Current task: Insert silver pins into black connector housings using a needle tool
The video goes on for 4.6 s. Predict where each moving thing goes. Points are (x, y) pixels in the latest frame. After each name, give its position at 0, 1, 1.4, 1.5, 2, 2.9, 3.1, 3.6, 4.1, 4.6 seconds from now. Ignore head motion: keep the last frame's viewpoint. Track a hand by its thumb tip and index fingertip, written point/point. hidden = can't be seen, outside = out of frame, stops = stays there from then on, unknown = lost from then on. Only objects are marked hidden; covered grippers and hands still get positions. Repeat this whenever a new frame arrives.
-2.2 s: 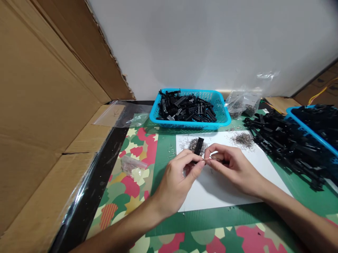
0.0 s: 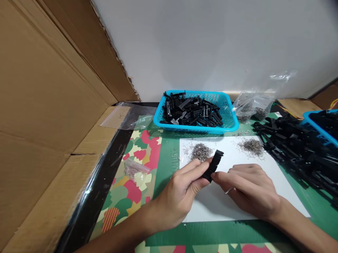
black connector housing: (213, 166) (215, 166) (215, 167) (214, 166) (216, 167) (219, 180) (217, 178) (213, 180) stops
metal needle tool: (229, 190) (240, 205) (235, 210) (229, 208) (235, 188) (245, 158) (233, 155) (228, 161) (222, 162) (225, 166)
left hand: (207, 178)/(221, 162) (209, 180)/(221, 158) (211, 181)/(223, 163) (210, 179)/(222, 162) (212, 181)/(219, 161) (215, 186)/(215, 181) (213, 184)/(214, 179) (213, 183)/(212, 184) (214, 182)/(211, 186) (215, 183)/(212, 187)
right hand: (225, 176)/(214, 181) (223, 181)/(213, 184) (221, 183)/(211, 182) (222, 183)/(212, 180) (233, 172)/(218, 174) (249, 139)/(230, 154) (240, 141)/(226, 153) (218, 171)/(217, 176) (216, 173)/(217, 178) (217, 176)/(216, 184)

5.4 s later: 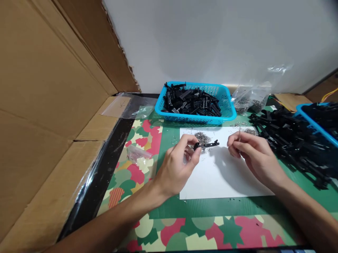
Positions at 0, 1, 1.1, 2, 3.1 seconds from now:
black connector housing: (207, 145) (202, 138) (202, 138) (204, 140) (207, 143)
metal needle tool: (239, 137) (217, 159) (220, 155) (241, 147) (216, 157)
left hand: (200, 150)/(199, 146) (197, 152)/(205, 152) (197, 152)/(205, 152) (196, 154)/(205, 155) (203, 159)/(209, 159)
right hand: (232, 141)/(229, 149) (217, 157)/(211, 161) (220, 153)/(213, 159) (238, 148)/(234, 150) (213, 159)/(212, 162)

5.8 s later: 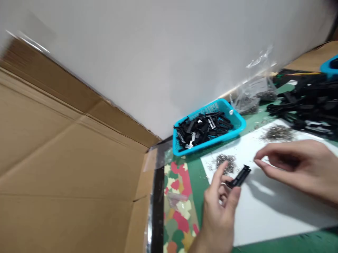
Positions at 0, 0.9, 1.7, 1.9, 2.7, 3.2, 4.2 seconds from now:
black connector housing: (239, 177) (248, 181) (252, 184) (253, 184) (251, 183) (247, 180) (249, 182)
metal needle tool: hidden (260, 163) (260, 165) (264, 166) (261, 169) (268, 165) (264, 157)
left hand: (239, 184)/(227, 164) (252, 192)/(253, 179) (260, 200)/(259, 190) (262, 202)/(259, 191) (257, 196)/(262, 195) (254, 190)/(251, 178) (258, 193)/(254, 178)
right hand: (262, 167)/(264, 164) (260, 172)/(268, 179) (259, 175)/(266, 182) (258, 175)/(268, 183) (258, 173)/(276, 183) (271, 151)/(252, 163) (256, 168)/(259, 170)

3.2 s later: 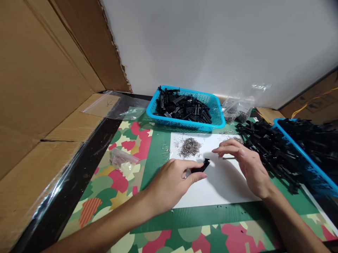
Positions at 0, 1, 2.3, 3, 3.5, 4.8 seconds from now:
black connector housing: (202, 166) (203, 168) (209, 155) (259, 124) hidden hidden
metal needle tool: (229, 158) (224, 153) (222, 147) (273, 127) hidden (220, 168)
left hand: (206, 173)/(205, 166) (208, 176)/(208, 166) (200, 163)/(202, 148) (194, 165)/(202, 164) (193, 168)/(201, 174) (205, 168)/(202, 174)
right hand: (239, 148)/(216, 154) (214, 159)/(213, 162) (220, 150)/(215, 155) (264, 127)/(259, 130) (205, 113)/(209, 113) (212, 183)/(212, 178)

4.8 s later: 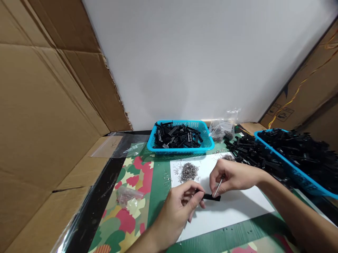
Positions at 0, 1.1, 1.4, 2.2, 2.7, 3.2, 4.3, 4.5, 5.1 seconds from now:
black connector housing: (208, 197) (201, 176) (202, 176) (201, 175) (201, 176) (200, 177) (205, 187) stops
metal needle tool: (218, 188) (233, 166) (231, 172) (229, 178) (220, 177) (223, 180) (223, 168) (223, 171) (221, 175)
left hand: (205, 191)/(205, 197) (200, 185)/(201, 189) (200, 185)/(201, 190) (198, 185)/(205, 187) (203, 188)/(207, 193) (201, 186)/(204, 194) (207, 193)/(209, 186) (208, 194)/(211, 187) (209, 196)/(211, 186)
right hand: (213, 203)/(214, 200) (228, 168)/(228, 169) (224, 175)/(225, 179) (219, 183)/(222, 186) (201, 185)/(203, 188) (203, 186)/(202, 189) (210, 180)/(215, 184) (210, 181)/(215, 186) (210, 180)/(218, 187)

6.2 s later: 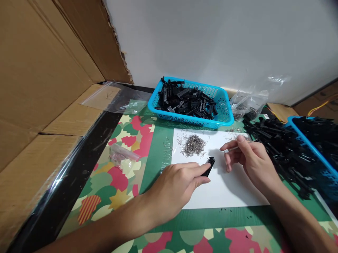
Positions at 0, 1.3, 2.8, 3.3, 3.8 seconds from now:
black connector housing: (209, 167) (212, 167) (211, 168) (207, 157) (204, 152)
metal needle tool: (234, 149) (227, 149) (242, 139) (235, 132) (228, 134)
left hand: (208, 178)/(216, 172) (208, 178)/(213, 175) (208, 178)/(215, 175) (205, 169)/(208, 164) (202, 164)/(206, 170)
right hand: (236, 137)/(221, 152) (218, 156)/(219, 163) (229, 146)/(230, 150) (231, 134)/(228, 135) (225, 134)/(222, 136)

